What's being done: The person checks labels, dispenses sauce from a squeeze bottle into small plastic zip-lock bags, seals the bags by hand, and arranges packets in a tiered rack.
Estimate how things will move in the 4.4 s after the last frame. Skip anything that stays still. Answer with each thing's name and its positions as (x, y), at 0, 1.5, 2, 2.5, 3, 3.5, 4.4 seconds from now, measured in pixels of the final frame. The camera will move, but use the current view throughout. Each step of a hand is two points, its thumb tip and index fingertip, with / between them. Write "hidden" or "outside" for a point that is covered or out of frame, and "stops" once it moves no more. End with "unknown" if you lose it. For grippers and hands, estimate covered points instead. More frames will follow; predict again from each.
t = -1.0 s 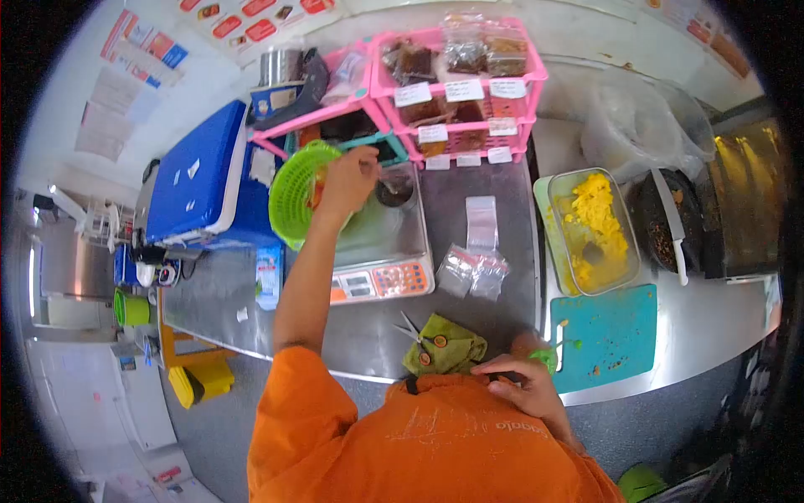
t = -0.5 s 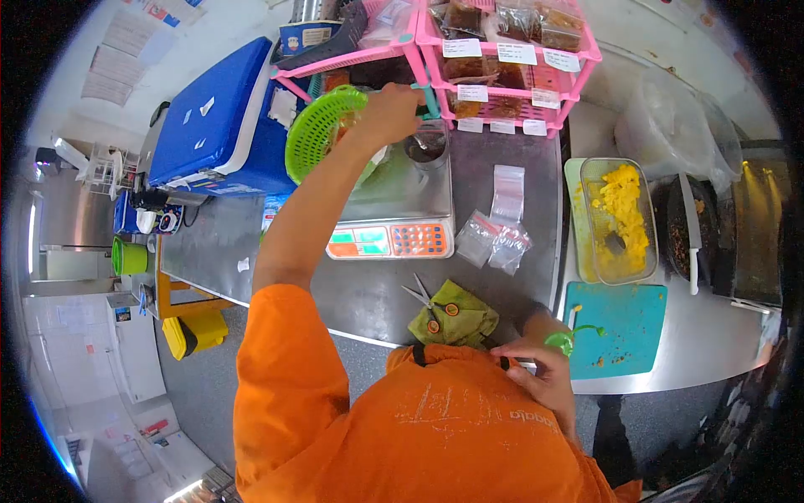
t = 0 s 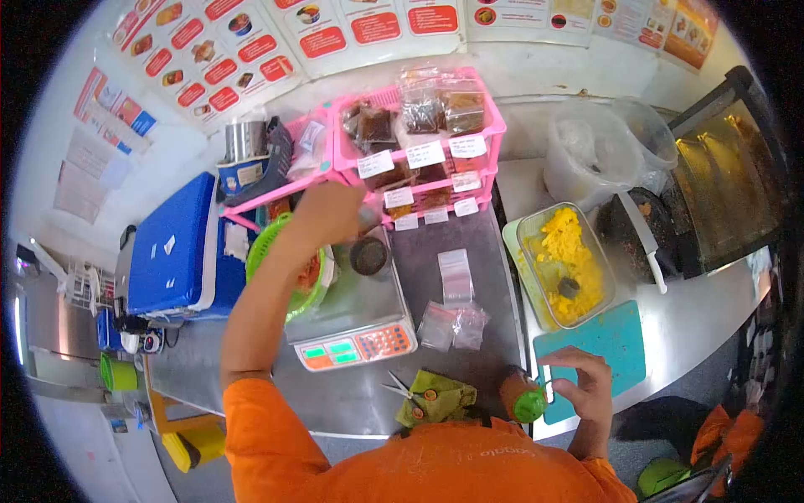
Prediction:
small zip bag of dark sauce: (368, 216) (372, 117) (361, 112) hidden hidden hidden (361, 127)
bunch of brown sauce packets: (374, 128) (374, 128) (368, 130) (364, 131) (372, 144) stops
left hand: (351, 208)/(352, 204) (372, 137)/(370, 116) (361, 132)/(365, 106) (333, 129)/(353, 99) (348, 110)/(346, 98) (371, 108)/(360, 103) (354, 105)/(349, 97)
right hand: (549, 385)/(549, 363) (549, 348)/(548, 325) (375, 132)/(380, 107) (376, 141)/(373, 114) (376, 154)/(368, 133) (370, 128)/(377, 115) (386, 129)/(391, 120)

